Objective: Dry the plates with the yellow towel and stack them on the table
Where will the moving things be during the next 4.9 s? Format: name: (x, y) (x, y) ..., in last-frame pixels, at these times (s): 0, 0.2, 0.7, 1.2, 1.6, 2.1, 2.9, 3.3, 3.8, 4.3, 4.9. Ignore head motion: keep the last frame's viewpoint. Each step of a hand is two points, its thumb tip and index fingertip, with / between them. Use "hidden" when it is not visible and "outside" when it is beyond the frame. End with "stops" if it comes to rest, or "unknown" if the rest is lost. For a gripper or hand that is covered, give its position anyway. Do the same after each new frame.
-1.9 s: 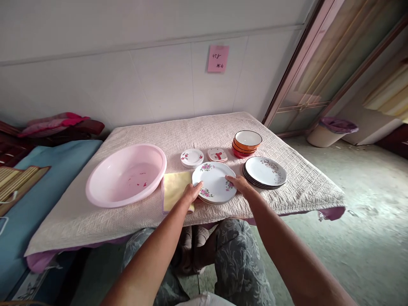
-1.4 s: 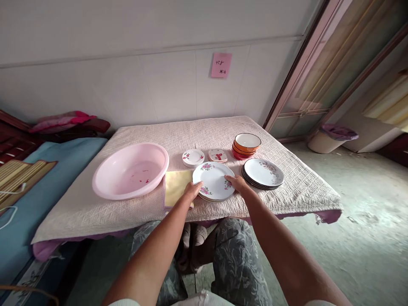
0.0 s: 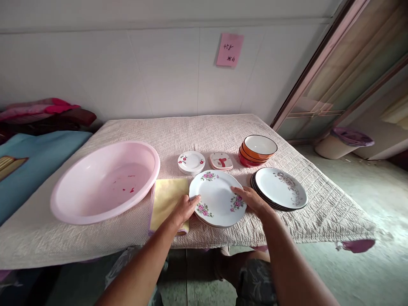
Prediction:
right hand: (231, 188)/(230, 194) (233, 190)/(232, 195) (235, 188)/(239, 196) (234, 184)/(239, 175) (212, 185)/(221, 164) (204, 174)/(214, 149) (203, 169)/(216, 148) (203, 168)/(218, 148) (199, 169)/(212, 148) stops

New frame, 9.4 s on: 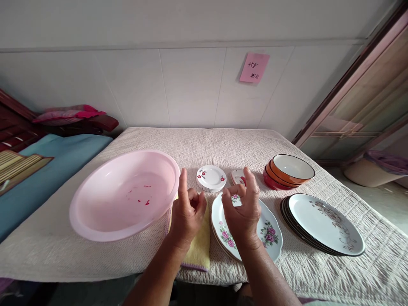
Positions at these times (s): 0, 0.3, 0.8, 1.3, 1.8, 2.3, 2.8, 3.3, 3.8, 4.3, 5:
left hand: (202, 196)/(182, 172) (202, 196)/(183, 171) (205, 198)/(187, 173) (206, 199)/(188, 174) (204, 199)/(185, 173) (204, 198)/(184, 172) (203, 198)/(184, 172) (202, 197)/(182, 172) (202, 197)/(182, 173) (203, 196)/(186, 172) (196, 187)/(190, 202)
right hand: (227, 190)/(248, 169) (228, 190)/(248, 169) (231, 192)/(252, 171) (233, 192)/(253, 170) (228, 192)/(248, 170) (226, 191)/(246, 170) (227, 191)/(246, 169) (226, 191)/(245, 169) (228, 191)/(250, 170) (228, 191)/(247, 170) (214, 196)/(216, 174)

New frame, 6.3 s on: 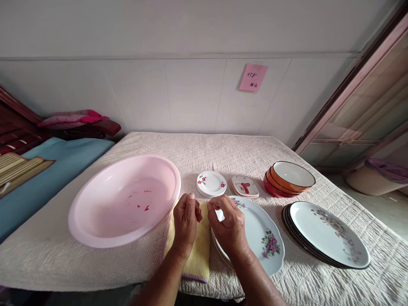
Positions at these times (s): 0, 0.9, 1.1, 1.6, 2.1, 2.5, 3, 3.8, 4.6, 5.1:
left hand: (192, 194)/(196, 210) (186, 191)/(191, 211) (188, 192)/(193, 211) (193, 196)/(197, 217) (188, 201)/(191, 223) (174, 199)/(179, 217) (188, 199)/(191, 220) (190, 202)/(193, 220) (197, 197)/(199, 215) (193, 197)/(194, 213)
right hand: (212, 205)/(211, 210) (209, 206)/(203, 208) (209, 207)/(203, 211) (210, 213)/(203, 219) (203, 218)/(195, 224) (207, 213)/(199, 212) (208, 215)/(203, 216) (205, 216)/(198, 218) (209, 211)/(202, 211) (204, 211)/(197, 210)

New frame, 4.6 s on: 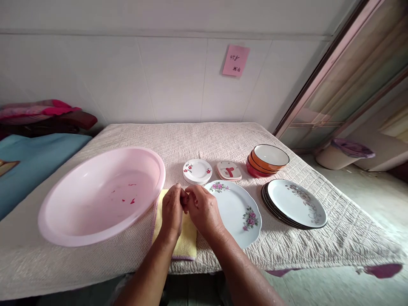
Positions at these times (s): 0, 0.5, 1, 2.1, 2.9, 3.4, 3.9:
left hand: (180, 185)/(183, 201) (176, 185)/(178, 200) (170, 184)/(172, 198) (171, 184)/(173, 201) (180, 187)/(181, 202) (187, 187)/(189, 203) (189, 188)/(190, 203)
right hand: (193, 197)/(186, 198) (188, 197)/(181, 197) (182, 197)/(176, 198) (184, 198)/(177, 199) (193, 200)/(185, 198) (202, 198)/(195, 194) (219, 196)/(212, 191)

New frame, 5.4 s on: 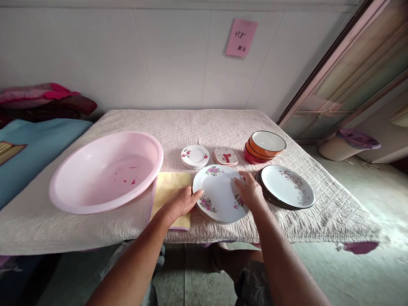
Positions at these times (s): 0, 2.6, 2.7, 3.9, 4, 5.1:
stack of white plates with pink flowers: (221, 194) (224, 194) (225, 194) (157, 169) (140, 163) (127, 174)
left hand: (204, 192)/(196, 197) (208, 194)/(204, 191) (208, 193)/(208, 193) (120, 181)/(133, 171) (103, 176)/(117, 168) (111, 180)/(116, 177)
right hand: (236, 179)/(237, 173) (238, 185)/(239, 185) (238, 185)/(240, 185) (182, 157)/(186, 153) (166, 151)/(171, 148) unknown

